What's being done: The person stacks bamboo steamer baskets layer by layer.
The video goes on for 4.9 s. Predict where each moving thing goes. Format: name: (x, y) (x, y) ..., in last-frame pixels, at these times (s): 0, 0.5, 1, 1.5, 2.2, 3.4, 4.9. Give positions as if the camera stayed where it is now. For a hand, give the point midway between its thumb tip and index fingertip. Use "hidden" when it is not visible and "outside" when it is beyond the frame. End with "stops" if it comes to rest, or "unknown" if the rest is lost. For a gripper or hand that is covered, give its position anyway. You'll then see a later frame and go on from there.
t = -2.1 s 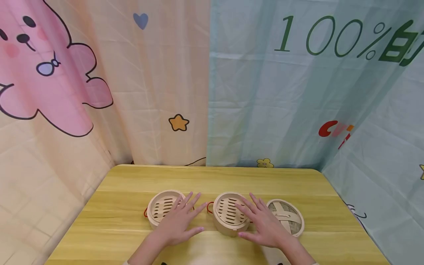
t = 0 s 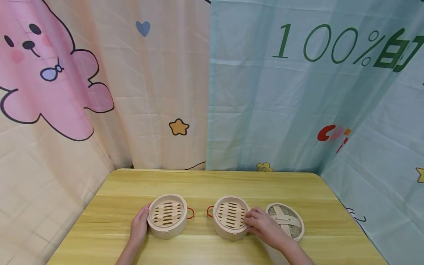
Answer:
bamboo steamer basket with red handles: (231, 216) (231, 217) (227, 211) (214, 200) (195, 197) (168, 204) (165, 205)
right hand: (244, 229) (243, 230) (239, 224) (226, 211) (207, 207) (179, 213) (174, 215)

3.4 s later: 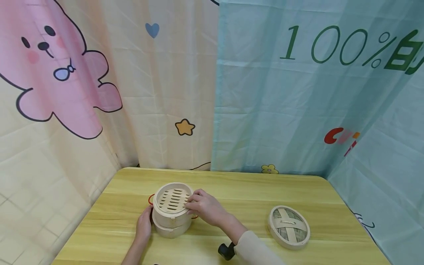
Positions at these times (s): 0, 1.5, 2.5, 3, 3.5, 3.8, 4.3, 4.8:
right hand: (184, 212) (179, 214) (179, 212) (180, 211) (180, 211) (181, 212) (211, 208) (248, 212)

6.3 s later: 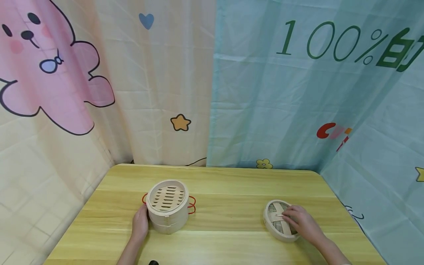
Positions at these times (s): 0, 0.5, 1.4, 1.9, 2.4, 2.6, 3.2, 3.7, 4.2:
woven bamboo steamer lid: (282, 219) (283, 219) (247, 197) (216, 187) (191, 186) (182, 187) (168, 193) stops
right hand: (282, 219) (283, 218) (247, 194) (215, 184) (190, 182) (181, 184) (167, 188) stops

